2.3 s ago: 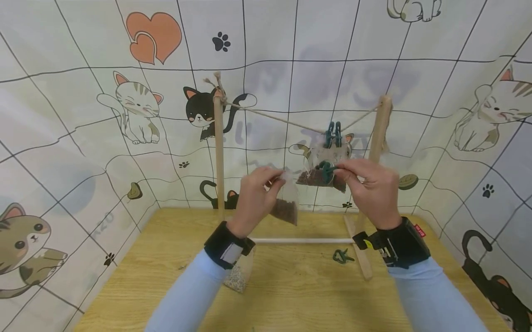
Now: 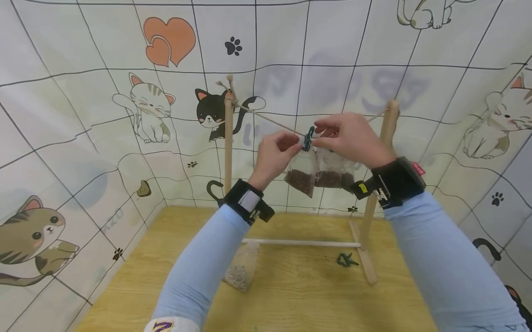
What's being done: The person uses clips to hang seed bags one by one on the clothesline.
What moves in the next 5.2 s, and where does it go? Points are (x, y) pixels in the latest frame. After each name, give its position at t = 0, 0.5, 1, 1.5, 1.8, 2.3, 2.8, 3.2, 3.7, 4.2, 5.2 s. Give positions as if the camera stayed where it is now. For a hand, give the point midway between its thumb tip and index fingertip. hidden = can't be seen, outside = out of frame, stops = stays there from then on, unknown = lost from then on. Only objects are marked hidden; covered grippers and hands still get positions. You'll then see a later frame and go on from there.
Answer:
dark green clip: (346, 260) (346, 260) (346, 260) (346, 260) (346, 260) (346, 260) (346, 260) (346, 260) (350, 259) (337, 254) (316, 256)
left hand: (302, 142) (282, 151) (279, 182) (275, 218) (279, 229) (284, 236) (312, 257) (327, 273) (327, 272) (318, 263) (318, 261)
right hand: (318, 133) (353, 157) (363, 195) (358, 226) (355, 237) (355, 247) (358, 256) (359, 265) (357, 269) (345, 258) (328, 256)

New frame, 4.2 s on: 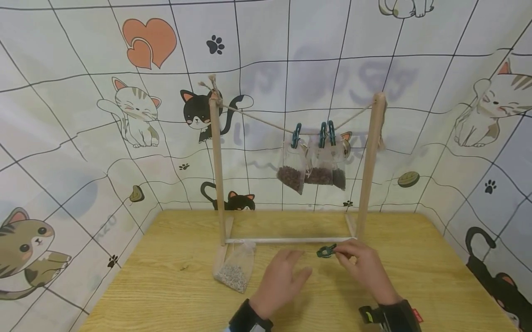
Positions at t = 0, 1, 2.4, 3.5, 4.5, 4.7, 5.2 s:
mesh bag of pale seeds: (236, 268) (236, 268) (245, 272) (246, 270) (247, 267) (252, 256) (253, 229)
dark green clip: (327, 251) (305, 255) (312, 261) (315, 264) (313, 255) (313, 243) (306, 198)
left hand: (312, 261) (310, 258) (255, 237) (250, 249) (253, 248) (256, 241) (258, 210)
right hand: (338, 254) (321, 253) (322, 256) (326, 259) (328, 253) (328, 243) (323, 199)

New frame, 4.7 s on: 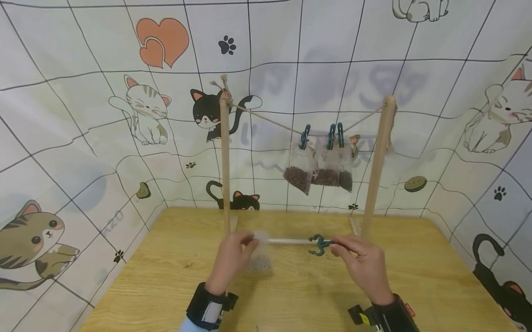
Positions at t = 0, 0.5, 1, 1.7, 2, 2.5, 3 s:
mesh bag of pale seeds: (259, 255) (265, 228) (272, 194) (273, 165) (273, 162) (272, 162) (274, 167)
dark green clip: (320, 244) (316, 199) (308, 151) (291, 121) (286, 123) (281, 128) (281, 132)
left hand: (261, 241) (265, 210) (272, 172) (274, 139) (276, 135) stops
right hand: (334, 245) (331, 201) (324, 148) (302, 113) (295, 114) (288, 119) (284, 126)

